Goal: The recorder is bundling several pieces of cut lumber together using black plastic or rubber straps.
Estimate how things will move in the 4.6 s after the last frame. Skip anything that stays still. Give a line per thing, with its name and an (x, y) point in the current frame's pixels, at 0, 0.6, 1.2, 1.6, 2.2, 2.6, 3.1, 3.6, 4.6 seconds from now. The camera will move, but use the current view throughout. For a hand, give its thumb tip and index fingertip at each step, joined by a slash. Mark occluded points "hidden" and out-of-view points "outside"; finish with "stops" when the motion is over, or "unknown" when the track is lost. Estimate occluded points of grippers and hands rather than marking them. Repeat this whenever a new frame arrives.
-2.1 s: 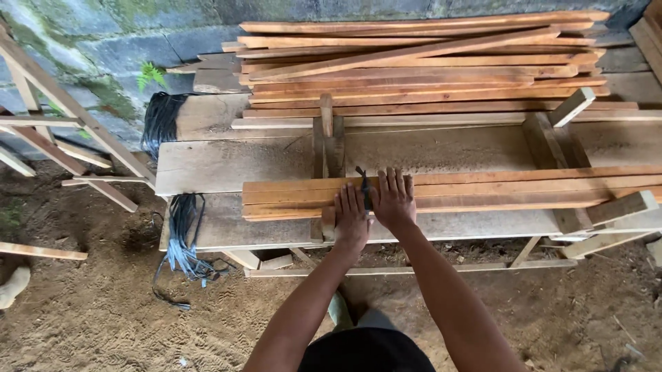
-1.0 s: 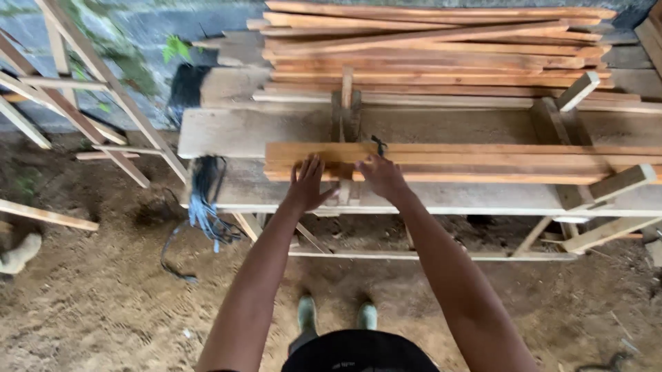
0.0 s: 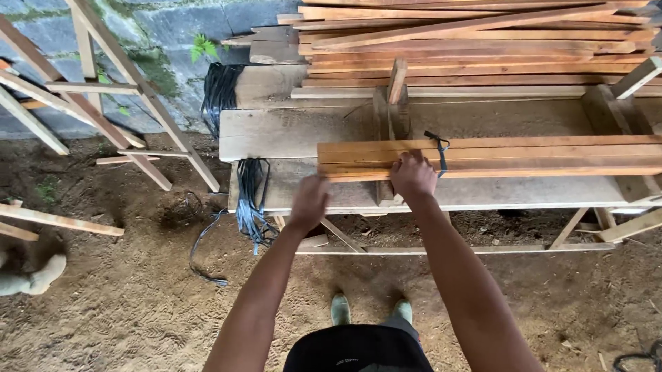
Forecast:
black tying strap: hidden hidden (267, 195) (294, 191) (407, 178) (479, 188) (511, 181) (537, 146) (574, 120)
left hand: (333, 191)/(329, 177) (277, 200)/(267, 194) (275, 194)/(266, 197) (286, 175)/(290, 176) (404, 192)/(405, 186) (474, 190)/(465, 183) (489, 170)/(491, 175) (433, 124)/(439, 124) (471, 113)/(478, 114)
right hand: (399, 165)/(402, 161) (402, 163)/(405, 160) (401, 165)/(404, 161) (399, 165)/(401, 161) (404, 174)/(402, 166) (487, 181)/(471, 184) (515, 185)/(502, 184) (542, 153)/(537, 148) (638, 124)/(632, 124)

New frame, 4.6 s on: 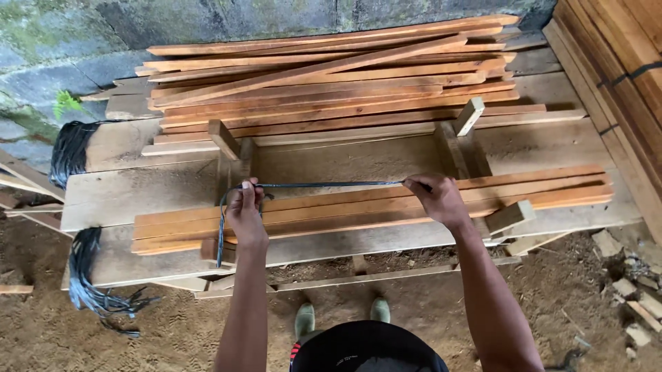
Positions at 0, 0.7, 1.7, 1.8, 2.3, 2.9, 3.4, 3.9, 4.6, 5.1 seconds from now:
black tying strap: (346, 184) (394, 191) (392, 180) (393, 179) (371, 165) (398, 154) (452, 180) (486, 182) (491, 179) (469, 173)
left hand: (244, 184)/(255, 183) (355, 180)/(367, 190) (331, 176)/(341, 178) (328, 177)/(338, 178) (281, 166)/(289, 166) (312, 167)/(317, 164) (374, 163)/(374, 164) (439, 212)/(418, 177) (417, 218)/(413, 177) (432, 242)/(440, 233)
right hand: (406, 185)/(402, 185) (401, 217)/(390, 171) (411, 187)/(410, 191) (414, 185)/(414, 193) (428, 172)/(424, 170) (460, 141)/(462, 134) (416, 175)/(412, 172) (435, 161)/(433, 163) (438, 169)/(434, 171) (434, 165)/(428, 166)

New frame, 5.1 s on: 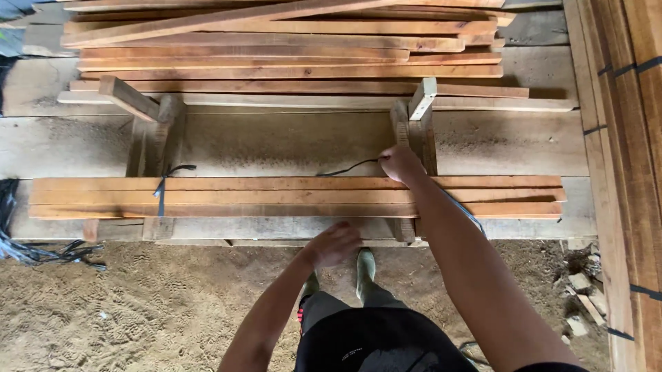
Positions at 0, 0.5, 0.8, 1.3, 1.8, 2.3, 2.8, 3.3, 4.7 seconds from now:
black tying strap: (419, 176) (422, 177) (414, 177) (400, 172) (388, 208) (391, 208) (391, 217) (400, 218) (379, 191)
left hand: (355, 249)/(364, 240) (352, 214)/(345, 211) (352, 218)/(350, 221) (367, 251)/(368, 251) (366, 262)/(370, 254) (370, 265)/(376, 262) (371, 282)/(379, 276) (379, 232)/(387, 228) (377, 158)/(374, 153)
right hand: (381, 161)/(378, 160) (380, 165)/(388, 175) (380, 167)/(379, 170) (387, 167)/(389, 170) (388, 209)/(391, 207) (388, 246)/(392, 218) (391, 251)/(384, 224) (400, 217)/(393, 214) (403, 149)/(403, 145)

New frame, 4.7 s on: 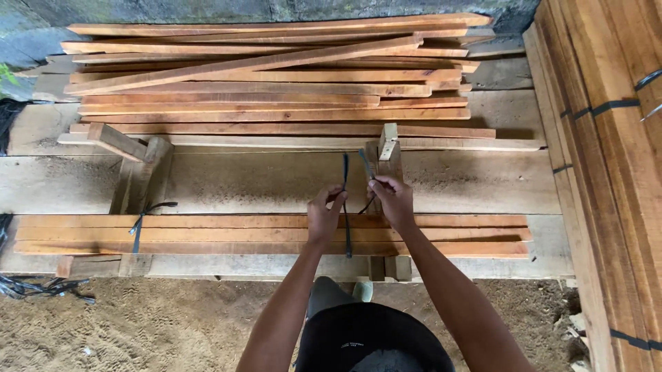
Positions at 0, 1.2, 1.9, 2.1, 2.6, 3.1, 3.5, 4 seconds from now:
black tying strap: (348, 222) (349, 225) (355, 224) (355, 221) (353, 219) (350, 217) (354, 216) (361, 218)
left hand: (343, 191)/(342, 186) (359, 203)/(353, 202) (356, 195)/(348, 218) (357, 192)/(341, 217) (348, 192)/(351, 191) (340, 189)/(346, 191) (336, 187)/(342, 187) (354, 198)/(355, 194)
right hand: (370, 182)/(371, 178) (372, 191)/(370, 188) (366, 196)/(361, 191) (367, 194)/(364, 186) (366, 196)/(361, 187) (363, 186)/(368, 181) (373, 173)/(373, 177) (369, 176)/(368, 178)

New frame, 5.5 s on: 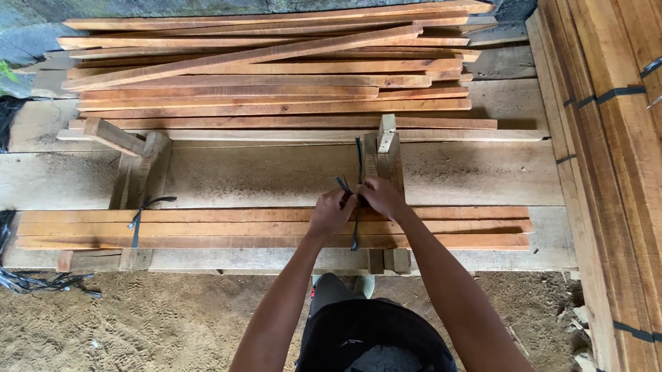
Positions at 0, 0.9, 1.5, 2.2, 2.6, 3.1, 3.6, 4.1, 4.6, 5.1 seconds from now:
black tying strap: (357, 212) (358, 209) (359, 212) (361, 214) (361, 213) (361, 218) (362, 211) (359, 215) (374, 225) (362, 222)
left hand: (351, 195)/(351, 195) (350, 192)/(348, 193) (356, 197)/(355, 196) (355, 196)/(356, 191) (354, 201)/(355, 207) (360, 219)/(361, 225) (358, 212)/(366, 221) (347, 203)/(358, 213) (371, 230)/(366, 234) (358, 221)/(361, 225)
right hand: (359, 186)/(360, 194) (356, 190)/(356, 183) (364, 178)/(367, 179) (363, 186)/(366, 188) (365, 183)/(367, 192) (365, 186)/(367, 188) (370, 170)/(362, 179) (374, 173)/(375, 180) (354, 174)/(358, 185) (341, 186)/(347, 190)

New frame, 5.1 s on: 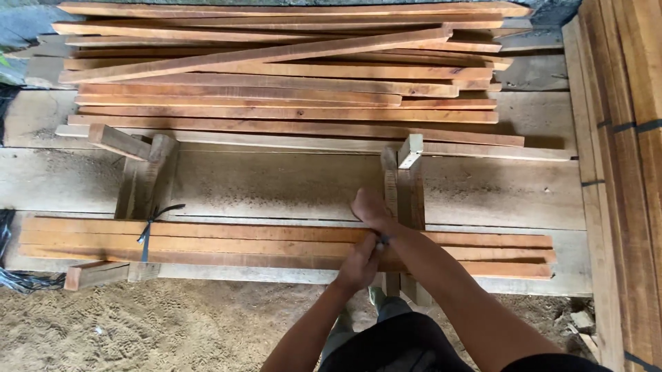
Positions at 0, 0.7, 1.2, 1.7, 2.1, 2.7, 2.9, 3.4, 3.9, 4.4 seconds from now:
black tying strap: (381, 240) (382, 232) (381, 239) (367, 231) (375, 235) (368, 233) (367, 232) (378, 238) (370, 234) (371, 242)
left hand: (381, 245)/(384, 249) (382, 246)/(379, 252) (376, 244)/(378, 254) (354, 227)/(362, 240) (375, 244)/(371, 259) (365, 231)/(368, 247) (362, 231)/(369, 248) (380, 248)/(381, 250) (369, 239)/(374, 244) (362, 237)/(367, 255)
right hand: (356, 196)/(361, 200) (371, 181)/(374, 190) (356, 185)/(360, 199) (357, 186)/(362, 196) (369, 180)/(373, 196) (348, 192)/(355, 202) (351, 189)/(358, 201) (370, 185)/(375, 200) (350, 195)/(353, 202) (363, 186)/(367, 200)

